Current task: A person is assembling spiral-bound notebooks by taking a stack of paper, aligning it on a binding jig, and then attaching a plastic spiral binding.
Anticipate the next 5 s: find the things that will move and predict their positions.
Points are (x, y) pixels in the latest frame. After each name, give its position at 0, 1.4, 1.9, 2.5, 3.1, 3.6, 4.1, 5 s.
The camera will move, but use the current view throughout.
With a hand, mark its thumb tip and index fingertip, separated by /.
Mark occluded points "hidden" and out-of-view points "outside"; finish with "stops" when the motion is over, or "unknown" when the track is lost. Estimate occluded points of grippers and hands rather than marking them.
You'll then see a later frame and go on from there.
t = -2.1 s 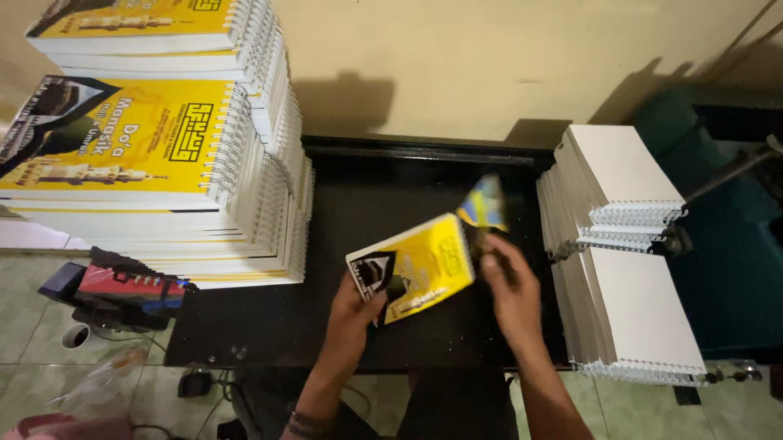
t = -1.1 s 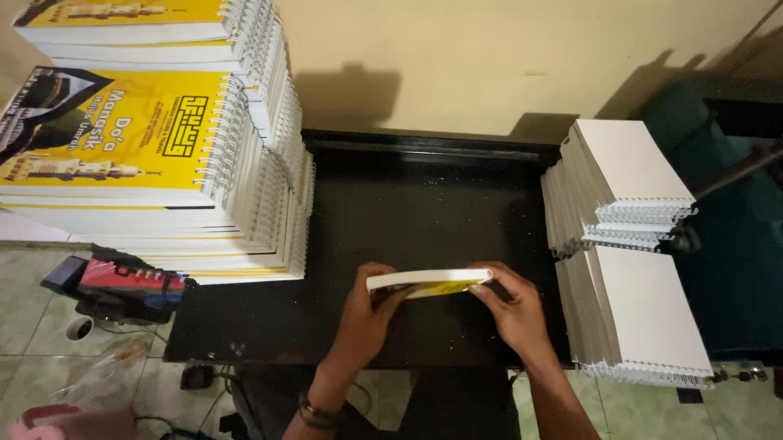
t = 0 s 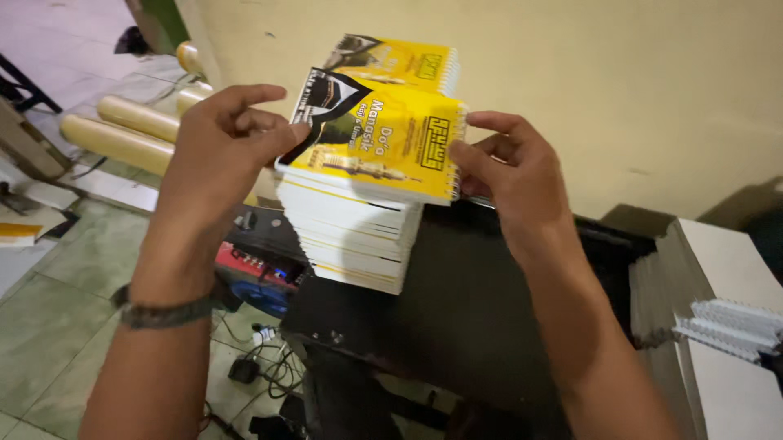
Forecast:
spiral notebook with yellow cover: (374, 137) (349, 136) stops
spiral notebook with yellow cover: (740, 394) (740, 394) (740, 394) (740, 394) outside (563, 322) (521, 339) (534, 329)
left hand: (306, 134)/(290, 100) (288, 169)/(264, 141) (408, 313)/(409, 295) (483, 362)/(488, 345) (486, 358)/(493, 344) (553, 356)/(548, 309) (498, 335)/(497, 319) (500, 352)/(488, 316)
right hand: (459, 151)/(467, 136) (417, 163)/(431, 137) (587, 310)/(582, 286) outside outside (612, 358)/(604, 343) (557, 355)/(550, 315) (571, 305)/(568, 290)

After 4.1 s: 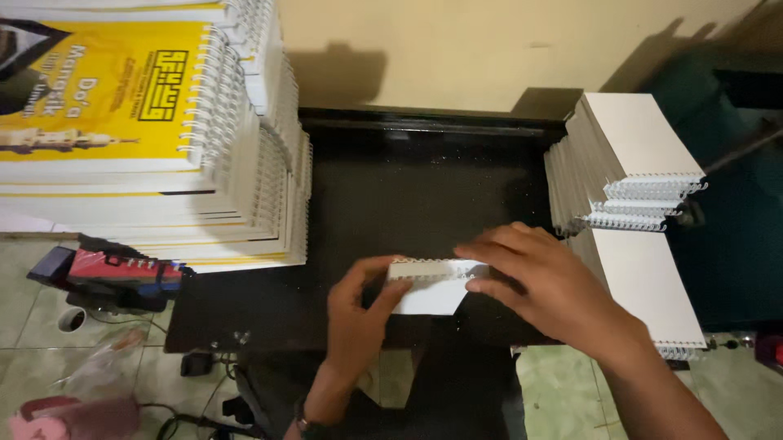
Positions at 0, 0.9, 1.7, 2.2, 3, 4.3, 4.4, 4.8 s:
spiral notebook with yellow cover: (433, 284) (450, 261) (441, 245) (437, 195) (438, 176) stops
left hand: (407, 289)/(403, 270) (419, 298)/(403, 259) (430, 299)/(393, 249) (432, 244)/(409, 191) (434, 218)/(398, 170) (436, 220)/(403, 173) stops
right hand: (468, 298)/(452, 256) (478, 231)/(474, 213) (471, 271)/(478, 249) (448, 249)/(468, 209) (454, 224)/(470, 196) stops

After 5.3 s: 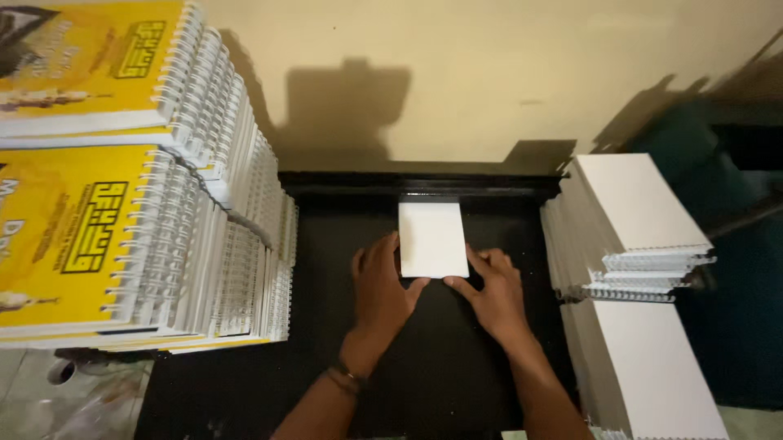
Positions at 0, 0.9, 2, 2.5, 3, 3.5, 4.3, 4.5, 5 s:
spiral notebook with yellow cover: (433, 237) (431, 238) (431, 302) (446, 349) (449, 332) (428, 331) (419, 346) stops
left hand: (425, 286)/(395, 241) (423, 291)/(395, 244) (408, 302)/(385, 277) (421, 347)/(425, 331) (454, 404)/(435, 352) (418, 380)/(416, 359) (382, 382)/(362, 327) (390, 376)/(372, 329) (403, 365)/(389, 344)
right hand: (450, 287)/(467, 253) (449, 288)/(466, 253) (464, 301)/(471, 292) (478, 360)/(490, 324) (466, 361)/(455, 335) (442, 377)/(480, 305) (463, 365)/(460, 337) (464, 364)/(457, 338) (475, 355)/(471, 339)

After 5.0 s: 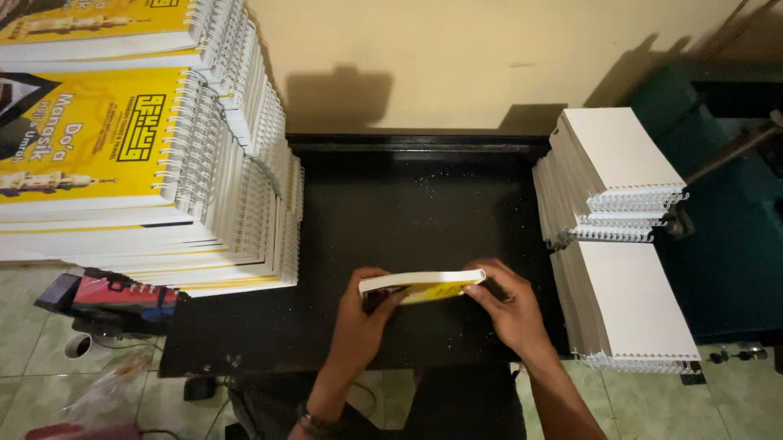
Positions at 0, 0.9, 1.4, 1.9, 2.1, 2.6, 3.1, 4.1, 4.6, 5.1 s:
spiral notebook with yellow cover: (422, 286) (419, 273) (51, 146) (12, 136) (8, 136) (35, 123) (79, 120) (53, 116) stops
spiral notebook with white outer page: (637, 299) (637, 299) (637, 299) (637, 299) (637, 299) (637, 299) (637, 299) (637, 299) (718, 278) (565, 252)
left hand: (403, 299)/(390, 282) (356, 310)/(341, 261) outside outside outside outside outside (385, 311)/(392, 298) (387, 323)/(390, 302) (445, 332)/(442, 297)
right hand: (469, 294)/(466, 280) (477, 281)/(473, 259) (224, 128)/(229, 98) (133, 122)/(155, 84) (137, 179)/(128, 100) (129, 193)/(115, 107) (180, 180)/(166, 109) unknown

